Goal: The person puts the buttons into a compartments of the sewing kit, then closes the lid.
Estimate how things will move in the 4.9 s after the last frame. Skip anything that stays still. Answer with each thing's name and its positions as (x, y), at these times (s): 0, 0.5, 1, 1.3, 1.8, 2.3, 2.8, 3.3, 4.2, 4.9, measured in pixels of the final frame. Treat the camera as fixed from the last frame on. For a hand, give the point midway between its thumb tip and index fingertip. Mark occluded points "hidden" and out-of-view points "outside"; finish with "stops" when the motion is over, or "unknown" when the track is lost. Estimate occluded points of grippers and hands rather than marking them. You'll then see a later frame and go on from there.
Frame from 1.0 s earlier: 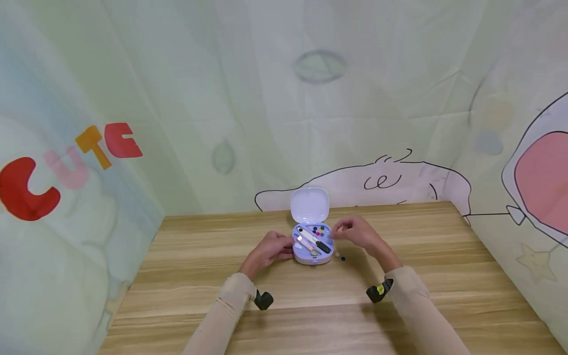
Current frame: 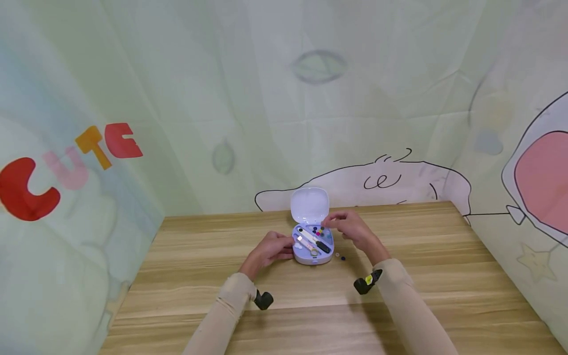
right hand: (313, 223) (310, 221) (310, 221) (315, 222) (322, 226) (327, 232) (330, 244) (330, 254) (332, 259) (333, 259)

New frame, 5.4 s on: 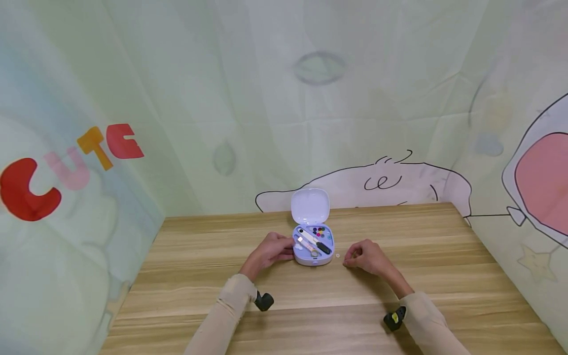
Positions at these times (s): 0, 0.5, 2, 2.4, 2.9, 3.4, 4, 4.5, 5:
dark blue button: (344, 261) (343, 261) (325, 231) stops
right hand: (334, 260) (334, 257) (315, 230) (314, 228) (315, 227) (322, 233) (328, 240) (328, 249) (327, 253)

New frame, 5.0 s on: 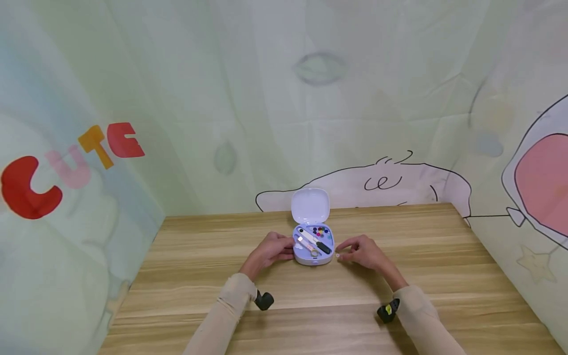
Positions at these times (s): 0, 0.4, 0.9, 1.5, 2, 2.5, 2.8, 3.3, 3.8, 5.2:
beige button: (337, 255) (338, 256) (337, 257) (338, 258) (339, 257) (338, 249) (337, 240) (333, 232) (327, 229) hidden
right hand: (326, 253) (326, 255) (328, 257) (328, 256) (330, 254) (330, 246) (326, 238) (321, 229) (317, 228) (319, 220)

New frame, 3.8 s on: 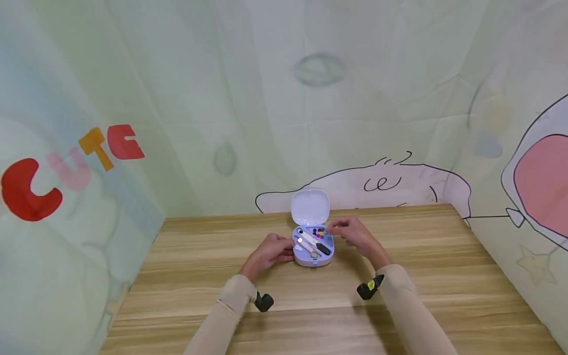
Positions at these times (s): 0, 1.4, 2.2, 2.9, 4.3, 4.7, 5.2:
white sewing kit lid: (311, 207) (311, 207) (311, 207) (311, 208) (311, 214) (312, 220) (312, 231)
right hand: (316, 229) (318, 221) (321, 210) (317, 204) (318, 206) (316, 213) (315, 224)

